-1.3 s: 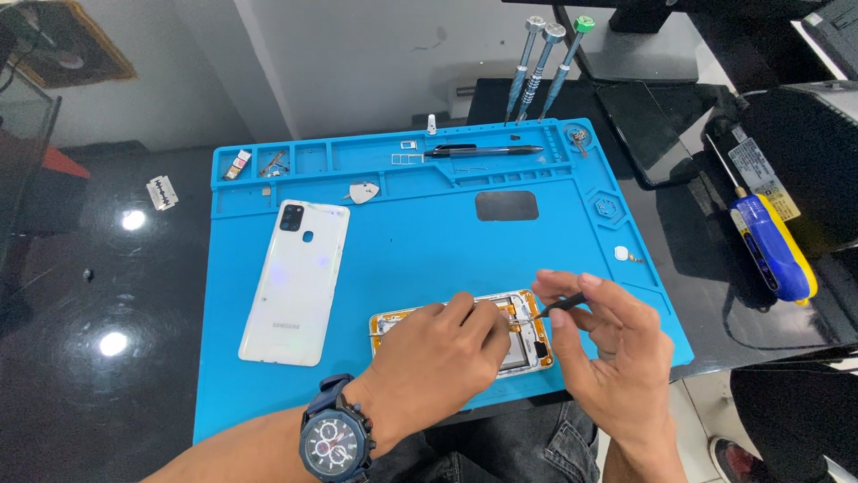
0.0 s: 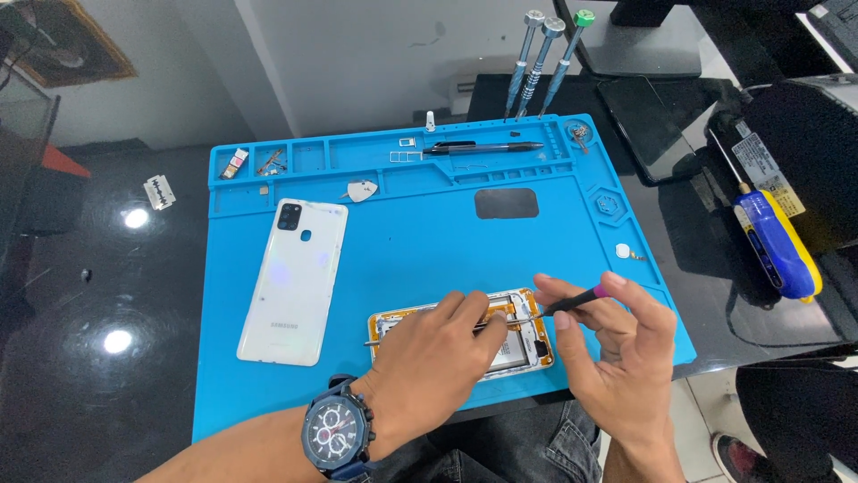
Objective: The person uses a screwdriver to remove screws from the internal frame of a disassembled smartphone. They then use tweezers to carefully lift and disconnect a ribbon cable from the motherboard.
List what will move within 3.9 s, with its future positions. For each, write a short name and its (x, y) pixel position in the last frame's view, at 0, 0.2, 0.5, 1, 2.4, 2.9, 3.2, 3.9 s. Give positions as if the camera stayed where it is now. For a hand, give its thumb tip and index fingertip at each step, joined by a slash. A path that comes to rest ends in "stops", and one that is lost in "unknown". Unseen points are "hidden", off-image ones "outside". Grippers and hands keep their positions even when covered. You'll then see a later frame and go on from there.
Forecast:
black screwdriver with magenta cap: (572, 302) (576, 305) (581, 300) (579, 305) (703, 314) (739, 316) stops
metal tweezers: (449, 331) (447, 331) (448, 332) (446, 331) (467, 301) (544, 218) (541, 209) (538, 212)
left hand: (480, 344)/(490, 323) (490, 348)/(485, 331) (481, 345)/(487, 330) (489, 351)/(486, 329) (514, 305)/(511, 296) (588, 221)/(584, 212) (582, 209)/(580, 201) (579, 213)/(575, 204)
right hand: (563, 319)/(603, 287) (555, 321)/(616, 287) (566, 319)/(618, 289) (554, 321)/(622, 291) (685, 311)/(774, 325) (722, 314)/(821, 330) stops

